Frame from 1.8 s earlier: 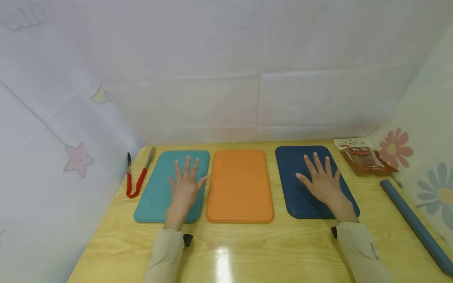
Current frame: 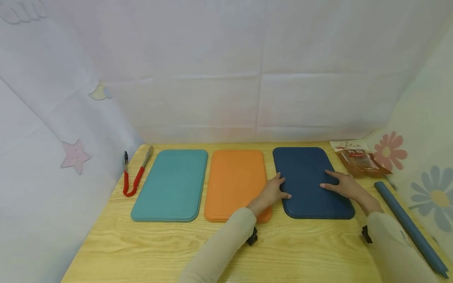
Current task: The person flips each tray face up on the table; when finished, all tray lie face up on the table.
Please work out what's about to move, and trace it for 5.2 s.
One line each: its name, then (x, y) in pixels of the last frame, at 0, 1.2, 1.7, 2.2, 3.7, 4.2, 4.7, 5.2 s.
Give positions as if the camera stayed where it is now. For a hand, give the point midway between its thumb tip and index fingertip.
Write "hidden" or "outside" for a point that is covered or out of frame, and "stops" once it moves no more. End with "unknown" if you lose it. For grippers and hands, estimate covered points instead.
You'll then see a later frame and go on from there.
dark blue tray: (310, 182) (315, 177) (317, 174) (316, 176) (297, 182) (295, 187) stops
left hand: (282, 187) (284, 188) (286, 189) (294, 189) (288, 167) (276, 179) (265, 188) (264, 186)
right hand: (318, 178) (341, 159) (339, 152) (332, 146) (280, 146) (269, 153) (298, 173) (313, 183)

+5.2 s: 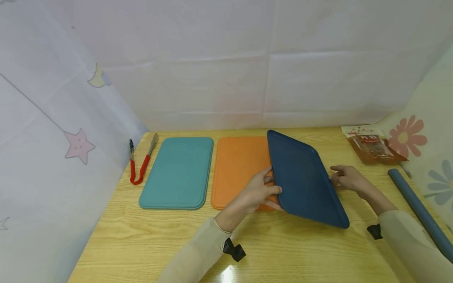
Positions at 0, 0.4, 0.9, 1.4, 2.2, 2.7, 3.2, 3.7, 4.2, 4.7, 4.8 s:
dark blue tray: (304, 178) (306, 179) (316, 179) (323, 176) stops
left hand: (272, 177) (271, 172) (274, 166) (282, 171) (281, 169) (283, 168) (282, 167) (228, 168) (219, 175) stops
right hand: (324, 172) (323, 176) (335, 172) (344, 167) (344, 166) unknown

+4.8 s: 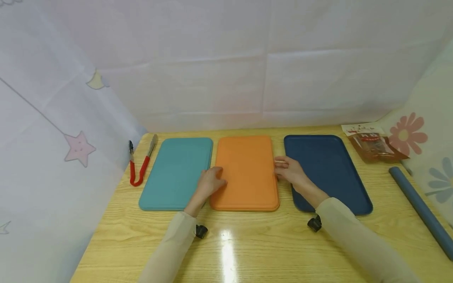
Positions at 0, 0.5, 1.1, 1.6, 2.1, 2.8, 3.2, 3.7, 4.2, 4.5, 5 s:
orange tray: (245, 172) (245, 172) (248, 167) (248, 164) (246, 164) (236, 169) (233, 172) (239, 176) (248, 176) (251, 175) (252, 175)
left hand: (218, 174) (221, 178) (230, 201) (235, 202) (235, 191) (211, 186) (198, 180) (201, 164) (211, 168) (214, 171) (216, 171)
right hand: (268, 164) (270, 152) (264, 138) (254, 132) (246, 129) (253, 171) (256, 173) (264, 172) (273, 165) (275, 162) (274, 162)

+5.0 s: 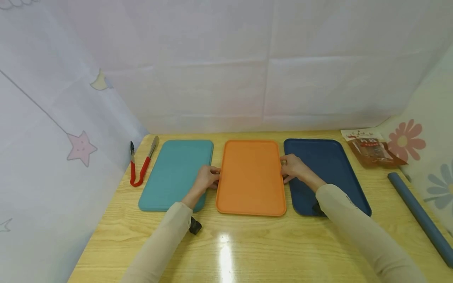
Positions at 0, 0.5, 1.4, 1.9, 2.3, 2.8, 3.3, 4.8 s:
teal tray: (178, 175) (178, 175) (178, 175) (181, 175) (182, 174) (185, 173) (191, 174) (196, 169)
left hand: (216, 173) (211, 172) (155, 170) (153, 172) (152, 173) (159, 169) (165, 182) (183, 192)
right hand: (274, 165) (273, 165) (205, 167) (198, 169) (196, 168) (209, 162) (211, 155) (195, 139)

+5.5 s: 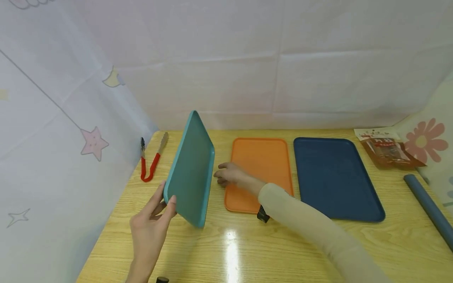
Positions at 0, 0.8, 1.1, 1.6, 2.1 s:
teal tray: (191, 171) (178, 175) (187, 174) (193, 175) (194, 170)
left hand: (164, 192) (125, 182) (142, 171) (156, 173) (159, 170)
right hand: (211, 170) (211, 172) (218, 170) (222, 164) (219, 158)

